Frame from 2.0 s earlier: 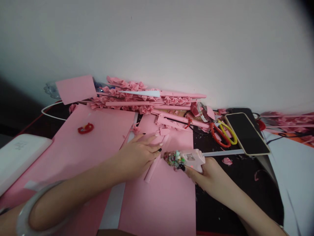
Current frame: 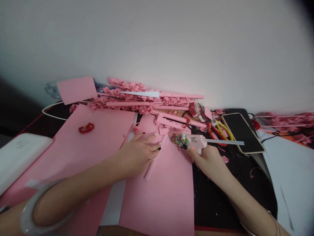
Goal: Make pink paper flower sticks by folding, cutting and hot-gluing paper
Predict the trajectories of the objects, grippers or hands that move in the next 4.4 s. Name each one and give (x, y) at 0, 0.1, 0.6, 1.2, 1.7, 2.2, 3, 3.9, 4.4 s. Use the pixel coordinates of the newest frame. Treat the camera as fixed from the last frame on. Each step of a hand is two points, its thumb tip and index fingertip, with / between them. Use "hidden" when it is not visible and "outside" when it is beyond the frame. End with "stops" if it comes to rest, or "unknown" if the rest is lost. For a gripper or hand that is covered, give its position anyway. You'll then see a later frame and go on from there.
decorated pink hot glue gun: (191, 142) (191, 142) (187, 151) (184, 161) (185, 159) (179, 175) (208, 146) (203, 157) (208, 151)
right hand: (188, 147)/(198, 159) (188, 147)/(198, 160) (186, 157)/(195, 168) (184, 166)/(188, 173) (185, 166)/(187, 172) (182, 181)/(180, 187) (203, 153)/(200, 149) (187, 141)/(178, 146) (168, 136)/(168, 142)

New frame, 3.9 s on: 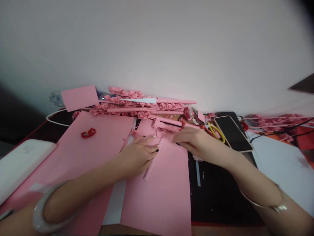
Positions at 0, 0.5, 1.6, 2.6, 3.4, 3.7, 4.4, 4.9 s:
decorated pink hot glue gun: (197, 156) (202, 150) stops
folded pink paper strip: (155, 159) (153, 159) (159, 155) (163, 157) (162, 159) stops
left hand: (153, 157)/(159, 155) (154, 157)/(160, 156) (154, 153)/(157, 157) (152, 162)/(150, 169) (155, 166)/(155, 169) (155, 168)/(157, 167) (135, 179)/(134, 185) (144, 161)/(145, 163)
right hand: (182, 141)/(174, 146) (165, 138)/(165, 143) (176, 147)/(173, 151) (176, 165)/(171, 164) (170, 166)/(166, 162) (169, 167)/(164, 161) (181, 160)/(179, 162) (178, 156)/(174, 154)

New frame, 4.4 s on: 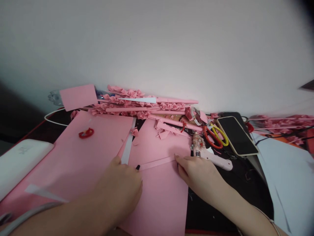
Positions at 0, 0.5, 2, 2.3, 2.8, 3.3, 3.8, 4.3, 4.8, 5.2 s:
folded pink paper strip: (158, 163) (160, 162) (164, 162) (168, 153) (167, 169) (167, 171) (164, 174) (164, 169) (172, 163) (192, 144)
left hand: (132, 183)/(131, 189) (142, 163)/(143, 165) (145, 168)/(153, 167) (156, 165)/(154, 171) (169, 184)/(167, 187) (171, 187)/(165, 196) (170, 188)/(162, 203) (171, 182)/(161, 197) (171, 179)/(163, 197) (168, 192)/(172, 188)
right hand: (181, 163)/(179, 164) (179, 159)/(174, 157) (181, 157)/(175, 158) (181, 150)/(183, 153) (167, 167)/(169, 174) (164, 174)/(165, 179) (174, 153)/(174, 174) (186, 145)/(182, 151) (185, 146)/(186, 166) (204, 133)/(203, 147)

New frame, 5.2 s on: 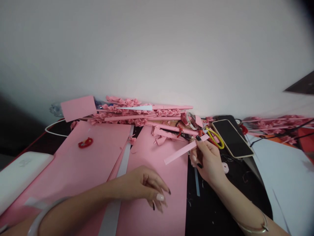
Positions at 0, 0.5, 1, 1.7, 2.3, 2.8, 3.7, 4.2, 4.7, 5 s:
folded pink paper strip: (186, 149) (181, 151) (177, 159) (177, 159) (173, 148) (161, 149) (161, 155) stops
pink paper sheet: (89, 163) (89, 163) (89, 163) (89, 163) (89, 163) (89, 163) (89, 166) (89, 176) (88, 167) (88, 167)
small red curved clip: (86, 143) (86, 143) (86, 143) (86, 143) (86, 143) (86, 143) (86, 143) (86, 143) (86, 136) hidden
left hand: (165, 198)/(169, 194) (163, 175)/(166, 173) (165, 178)/(155, 183) (160, 163)/(154, 175) (161, 178)/(144, 192) (144, 155)/(147, 156) (116, 147)/(121, 134) (110, 140)/(116, 140) (94, 135)/(93, 131) (83, 124)/(82, 122)
right hand: (197, 138)/(197, 152) (192, 141)/(193, 154) (187, 147)/(189, 163) (200, 142)/(200, 152) (191, 150)/(190, 147) (183, 156)/(172, 151) (187, 160)/(180, 158) (187, 162)/(182, 166) stops

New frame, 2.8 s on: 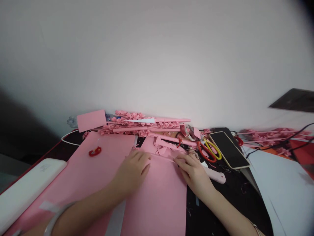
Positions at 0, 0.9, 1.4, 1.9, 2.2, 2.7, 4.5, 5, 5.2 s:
pink paper sheet: (98, 169) (99, 172) (98, 182) (95, 175) (95, 175) (96, 174) (96, 172) (113, 171) (121, 170)
small red curved clip: (95, 152) (95, 152) (95, 152) (96, 145) hidden hidden hidden (91, 139) (91, 139)
left hand: (147, 163)/(149, 164) (122, 155)/(127, 143) (118, 149)/(123, 149) (103, 144)/(102, 140) (95, 134)/(94, 133) (107, 142)/(102, 139) (104, 134)/(99, 137) unknown
right hand: (182, 165)/(172, 160) (185, 167)/(179, 166) (184, 170)/(180, 173) (184, 169)/(180, 175) (184, 171)/(180, 176) (184, 171)/(180, 176) (184, 170)/(181, 176) (184, 170)/(180, 173) (176, 173)/(173, 167)

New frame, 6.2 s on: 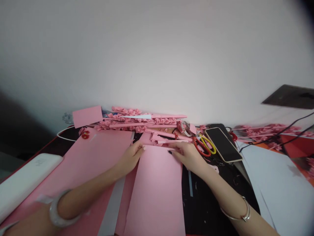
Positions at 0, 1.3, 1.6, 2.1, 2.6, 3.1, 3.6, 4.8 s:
left hand: (145, 146)/(140, 153) (145, 168)/(157, 158) (144, 169)/(157, 158) (141, 168)/(153, 158) (141, 161)/(142, 162) (145, 155)/(144, 159) (146, 152)/(148, 159) (151, 178)/(158, 163)
right hand: (175, 149)/(169, 147) (160, 169)/(160, 153) (159, 169)/(158, 153) (160, 168)/(159, 153) (170, 160)/(169, 151) (168, 156)/(167, 157) (167, 155)/(164, 158) (158, 171)/(155, 158)

